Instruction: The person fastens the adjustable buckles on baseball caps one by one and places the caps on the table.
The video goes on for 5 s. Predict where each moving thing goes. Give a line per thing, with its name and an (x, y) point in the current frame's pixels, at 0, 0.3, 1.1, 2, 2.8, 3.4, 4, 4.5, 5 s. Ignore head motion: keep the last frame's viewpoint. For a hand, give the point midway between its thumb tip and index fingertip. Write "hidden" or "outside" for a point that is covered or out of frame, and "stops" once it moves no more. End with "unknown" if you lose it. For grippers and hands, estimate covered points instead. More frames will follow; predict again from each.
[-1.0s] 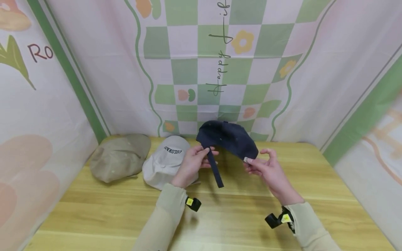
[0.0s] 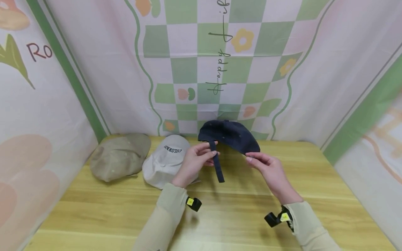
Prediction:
navy blue baseball cap: (229, 137) (229, 136) (228, 139) (223, 140) (220, 139) stops
left hand: (225, 147) (225, 147) (227, 149) (228, 156) (231, 156) stops
right hand: (255, 156) (257, 155) (256, 156) (254, 156) (246, 157) stops

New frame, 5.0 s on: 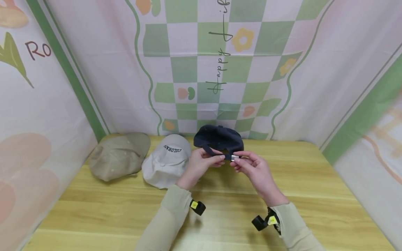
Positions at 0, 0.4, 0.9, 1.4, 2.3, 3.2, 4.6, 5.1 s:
left hand: (232, 155) (235, 156) (235, 156) (235, 156) (230, 152) (218, 144) (220, 145) (225, 148)
right hand: (243, 156) (241, 158) (240, 157) (242, 158) (242, 160) (251, 162) (250, 160) (243, 159)

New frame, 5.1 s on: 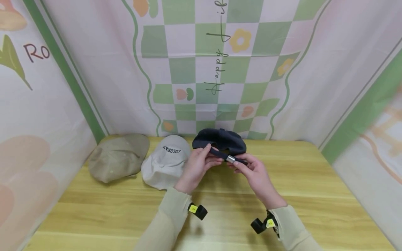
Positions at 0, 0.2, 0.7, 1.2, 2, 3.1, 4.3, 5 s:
left hand: (223, 148) (225, 149) (225, 147) (220, 147) (221, 147) (219, 147) (221, 149) (204, 133)
right hand: (241, 159) (241, 160) (243, 159) (248, 160) (248, 160) (225, 161) (238, 150) (242, 155)

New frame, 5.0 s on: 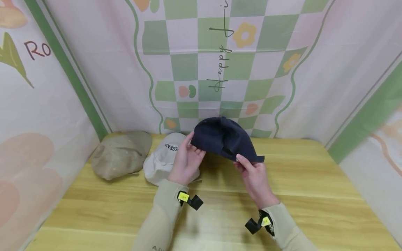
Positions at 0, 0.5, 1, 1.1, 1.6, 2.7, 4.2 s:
navy blue baseball cap: (224, 139) (224, 142) (223, 145) (224, 145) (229, 146) (229, 151) hidden
left hand: (207, 132) (205, 134) (204, 138) (206, 139) (213, 138) (213, 141) unknown
right hand: (246, 154) (248, 152) (262, 153) (264, 151) (266, 144) (263, 147) unknown

